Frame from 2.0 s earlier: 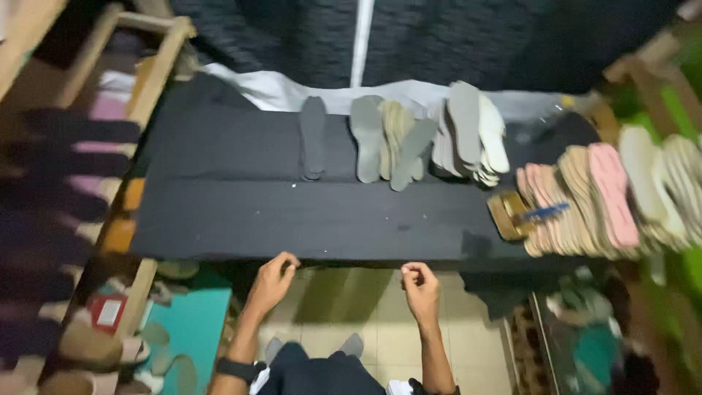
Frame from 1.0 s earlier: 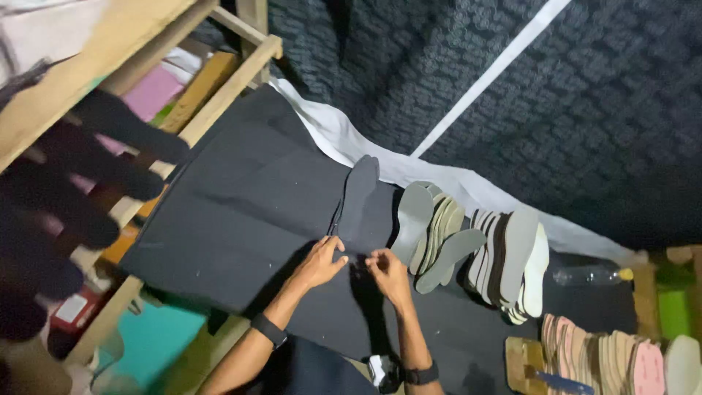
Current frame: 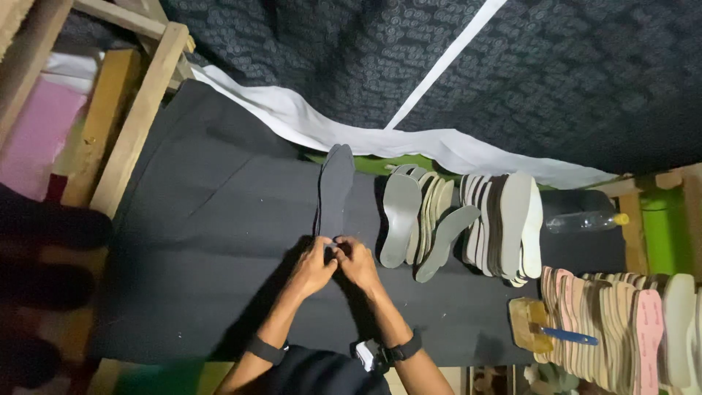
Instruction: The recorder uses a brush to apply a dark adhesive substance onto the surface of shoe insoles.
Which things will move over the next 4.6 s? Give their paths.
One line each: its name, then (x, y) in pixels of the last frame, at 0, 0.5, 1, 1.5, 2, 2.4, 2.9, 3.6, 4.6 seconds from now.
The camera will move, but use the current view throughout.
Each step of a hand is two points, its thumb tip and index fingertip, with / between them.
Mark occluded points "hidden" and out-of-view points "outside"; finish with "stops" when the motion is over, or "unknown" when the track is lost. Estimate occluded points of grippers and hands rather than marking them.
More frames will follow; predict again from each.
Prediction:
dark gray insole: (335, 194) (330, 194) (349, 236) (446, 301) (450, 317) stops
blue-handled glue brush: (562, 334) (562, 334) (562, 334) (562, 334) (562, 334) (562, 334) (571, 298) (574, 302) (567, 304)
left hand: (334, 260)/(325, 239) (331, 254)/(320, 234) (355, 281)/(345, 249) (442, 333)/(449, 313) (446, 335)/(441, 312) (456, 348)/(449, 319) (454, 351)/(450, 323) (452, 356)/(447, 325) (452, 358)/(442, 325)
right hand: (337, 249)/(340, 238) (348, 255)/(344, 245) (403, 280)/(398, 258) (520, 315)/(512, 304) (528, 339)/(529, 330) (580, 338)/(586, 325) (590, 309)/(591, 303) (598, 313)/(595, 308) (587, 314)/(589, 308)

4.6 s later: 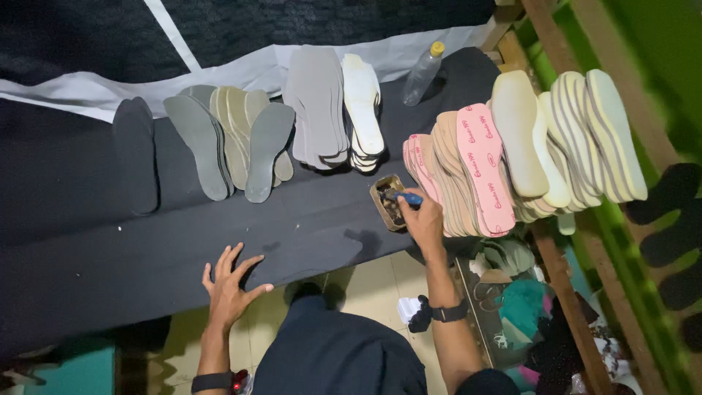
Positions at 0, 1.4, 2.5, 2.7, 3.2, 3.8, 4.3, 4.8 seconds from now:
dark gray insole: (308, 253) (308, 255) (292, 262) stops
blue-handled glue brush: (403, 196) (423, 200) (327, 252) (329, 255) (331, 253) (329, 243) (304, 245) (326, 237)
left hand: (276, 290)/(261, 261) (276, 288)/(263, 260) (255, 280)/(250, 265) (256, 289)/(246, 268) stops
right hand: (400, 197)/(406, 191) (420, 198)/(424, 198) (326, 254)/(325, 245) (318, 256)/(326, 254) (319, 254)/(326, 251) (318, 245)/(328, 240) (297, 247)/(306, 241) (319, 237)/(331, 234)

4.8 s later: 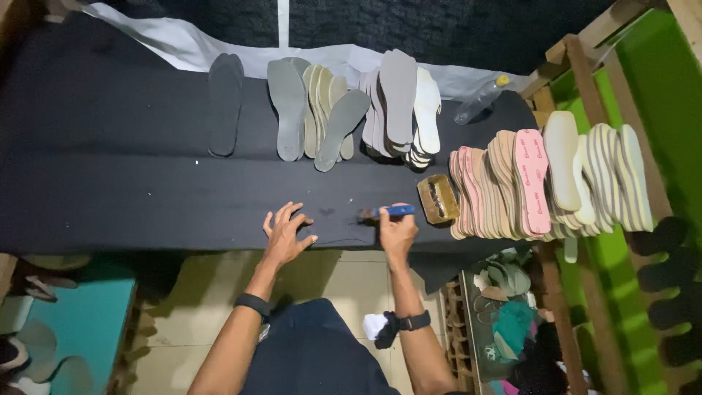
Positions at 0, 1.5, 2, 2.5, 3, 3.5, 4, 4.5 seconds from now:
blue-handled glue brush: (386, 212) (379, 222) (420, 230) (412, 232) (395, 234) (380, 231) (413, 237) (416, 234)
right hand: (385, 208)/(395, 208) (377, 219)/(386, 218) (419, 225)/(428, 226) (408, 230)/(417, 231) (391, 232)/(400, 230) (377, 228)/(385, 226) (406, 234)/(416, 233) (412, 232)/(420, 231)

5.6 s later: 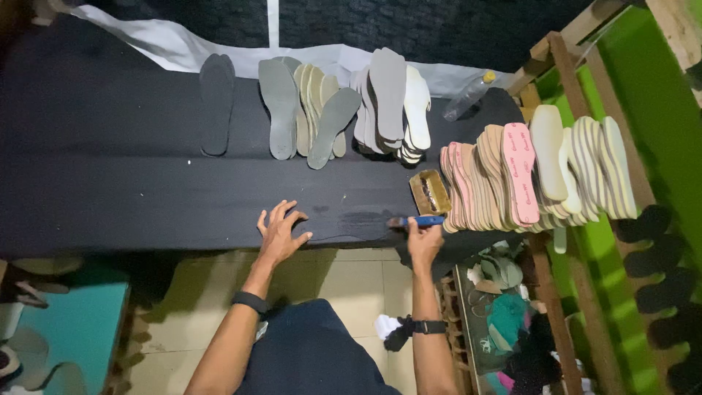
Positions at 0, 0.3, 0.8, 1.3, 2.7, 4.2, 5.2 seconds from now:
dark gray insole: (346, 226) (345, 227) (345, 226) (344, 226) (360, 228) stops
blue-handled glue brush: (416, 222) (416, 220) (426, 225) (431, 227) (472, 192) (371, 216) (342, 222)
left hand: (310, 238)/(304, 221) (309, 238)/(304, 221) (309, 237)/(304, 219) (309, 238)/(305, 220) (329, 243)/(308, 214) stops
right hand: (411, 219)/(420, 219) (411, 216)/(421, 217) (423, 221)/(434, 223) (428, 225)/(438, 228) (470, 192)/(471, 188) (367, 209)/(371, 206) (340, 217)/(346, 214)

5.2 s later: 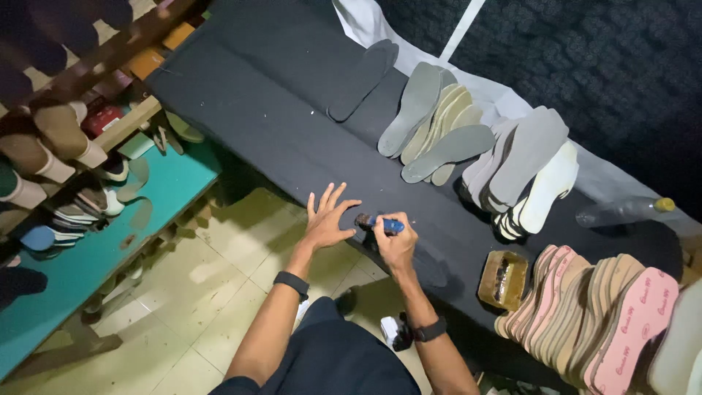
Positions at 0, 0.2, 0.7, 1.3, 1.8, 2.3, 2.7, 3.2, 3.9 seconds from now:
blue-handled glue brush: (380, 224) (393, 231) (380, 221) (401, 233) (420, 256) (383, 232) (433, 266) (424, 258) (415, 274)
left hand: (353, 236)/(359, 205) (353, 236)/(358, 206) (354, 235)/(358, 206) (356, 237)/(360, 207) (355, 239)/(359, 209) (354, 239)/(358, 207) (355, 238)/(360, 208) (351, 235)/(355, 204) (338, 232)/(354, 209)
right hand: (380, 218)/(388, 220) (393, 228)/(399, 229) (382, 216)/(388, 218) (402, 227)/(408, 230) (418, 249)/(424, 252) (383, 229)/(388, 230) (433, 261)/(439, 263) (425, 254)/(428, 257) (421, 268)/(423, 275)

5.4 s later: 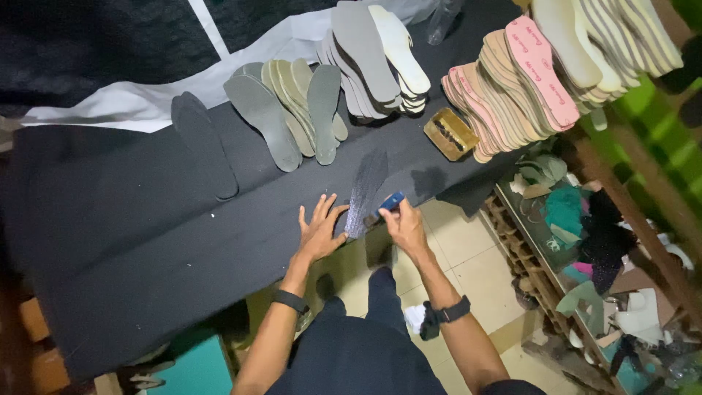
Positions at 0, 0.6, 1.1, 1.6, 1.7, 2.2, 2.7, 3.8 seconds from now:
blue-handled glue brush: (384, 210) (381, 209) (378, 216) (375, 219) (380, 215) (386, 169) (402, 138) (397, 152)
right hand: (381, 210)/(390, 202) (379, 211)/(385, 203) (375, 220)/(382, 213) (371, 225)/(379, 219) (375, 221)/(381, 214) (383, 170)/(394, 166) (398, 138)/(409, 136) (395, 153)/(403, 151)

